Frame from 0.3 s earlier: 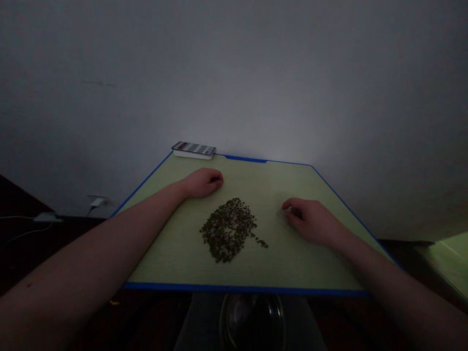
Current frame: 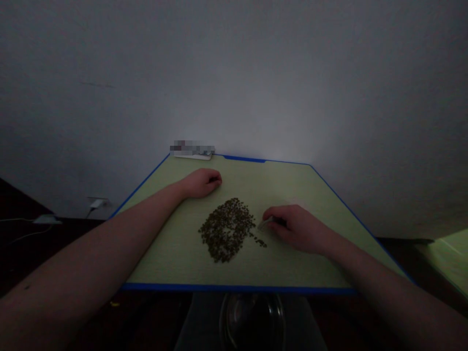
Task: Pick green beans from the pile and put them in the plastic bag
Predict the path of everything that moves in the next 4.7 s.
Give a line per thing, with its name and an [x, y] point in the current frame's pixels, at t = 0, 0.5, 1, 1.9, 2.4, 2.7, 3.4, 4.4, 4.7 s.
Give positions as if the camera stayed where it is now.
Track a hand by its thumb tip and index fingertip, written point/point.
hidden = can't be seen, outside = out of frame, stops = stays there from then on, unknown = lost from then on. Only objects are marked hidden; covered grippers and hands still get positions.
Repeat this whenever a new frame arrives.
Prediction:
clear plastic ruler: [271, 232] [267, 235] [268, 236] [264, 239] [263, 246] [263, 242] [260, 242] [258, 242] [259, 250]
small cluster of green beans: [260, 242] [260, 242] [260, 242] [260, 242] [260, 254] [260, 254] [260, 254] [260, 254] [258, 258]
right hand: [272, 225]/[263, 223] [267, 228]/[257, 227] [268, 229]/[259, 227] [261, 233]/[251, 233] [263, 239]/[254, 240] [261, 236]/[252, 236] [260, 236]/[250, 237] [253, 238]/[242, 239] [257, 243]/[247, 246]

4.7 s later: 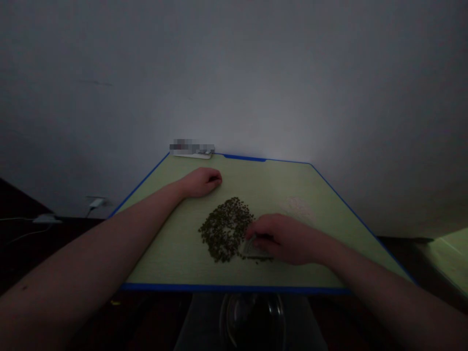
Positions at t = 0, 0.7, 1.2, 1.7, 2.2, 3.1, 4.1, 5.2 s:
clear plastic ruler: [260, 250] [260, 245] [260, 247] [260, 249] [257, 247] [254, 252] [251, 263] [266, 260]
small cluster of green beans: [259, 258] [258, 264] [258, 264] [258, 264] [258, 264] [258, 264] [254, 271] [247, 277]
right hand: [258, 242]/[247, 245] [259, 239]/[250, 240] [258, 242]/[247, 243] [260, 243]/[249, 245] [256, 241]/[248, 244] [250, 245]/[240, 249] [246, 257]/[235, 264] [264, 250]/[255, 255]

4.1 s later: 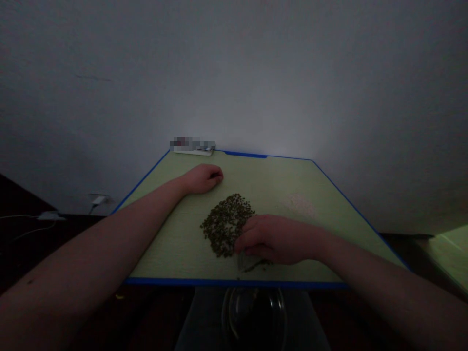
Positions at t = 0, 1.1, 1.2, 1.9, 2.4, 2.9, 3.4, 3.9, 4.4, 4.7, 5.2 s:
clear plastic ruler: [253, 258] [267, 255] [259, 255] [263, 276] [288, 245] [279, 231] [272, 226] [273, 226] [275, 220] stops
right hand: [248, 252]/[236, 260] [265, 246]/[256, 250] [256, 246]/[247, 250] [262, 272]/[251, 277] [283, 232]/[274, 232] [273, 220]/[268, 219] [270, 218]/[264, 217] [271, 218]/[264, 216] [272, 212]/[266, 210] stops

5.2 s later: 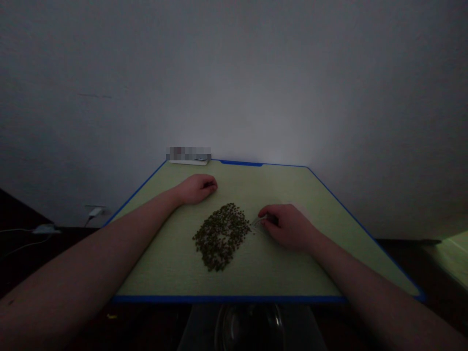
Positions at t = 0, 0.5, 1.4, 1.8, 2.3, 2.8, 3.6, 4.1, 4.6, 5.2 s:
clear plastic ruler: [268, 230] [275, 226] [268, 229] [266, 229] [269, 234] [272, 239] [271, 238] [268, 232] stops
right hand: [265, 221]/[259, 220] [271, 210]/[268, 209] [265, 219]/[257, 218] [263, 224]/[254, 223] [265, 227]/[258, 226] [266, 231]/[260, 230] [264, 228]/[258, 227] [263, 225]/[256, 224] [262, 226]/[255, 225] [261, 229]/[255, 228]

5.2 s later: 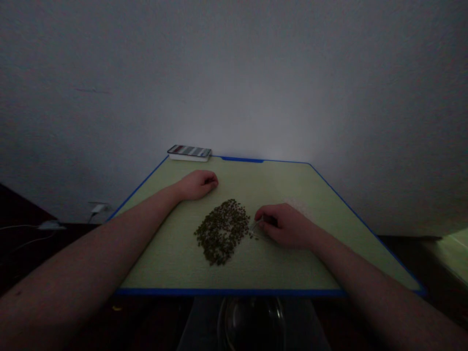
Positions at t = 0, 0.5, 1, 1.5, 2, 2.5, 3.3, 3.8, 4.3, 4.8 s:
clear plastic ruler: [267, 230] [272, 232] [278, 226] [266, 226] [263, 232] [262, 229] [265, 236] stops
right hand: [262, 224]/[256, 224] [268, 222]/[261, 221] [274, 212]/[269, 212] [262, 220]/[255, 219] [261, 225]/[250, 224] [258, 223]/[248, 221] [262, 230]/[254, 230] [264, 229]/[256, 229] [264, 229]/[257, 229] [258, 227]/[249, 226]

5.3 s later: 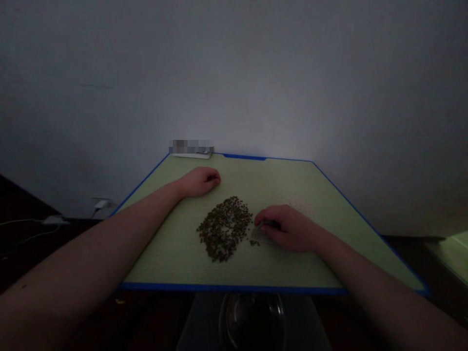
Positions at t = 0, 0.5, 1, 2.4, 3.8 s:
clear plastic ruler: [266, 236] [264, 235] [260, 246] [247, 267] [267, 258]
small cluster of green beans: [254, 243] [254, 243] [254, 255] hidden hidden
right hand: [264, 230]/[255, 229] [259, 229]/[250, 228] [257, 239]/[246, 240] [245, 259]/[237, 263] [268, 245]/[261, 244]

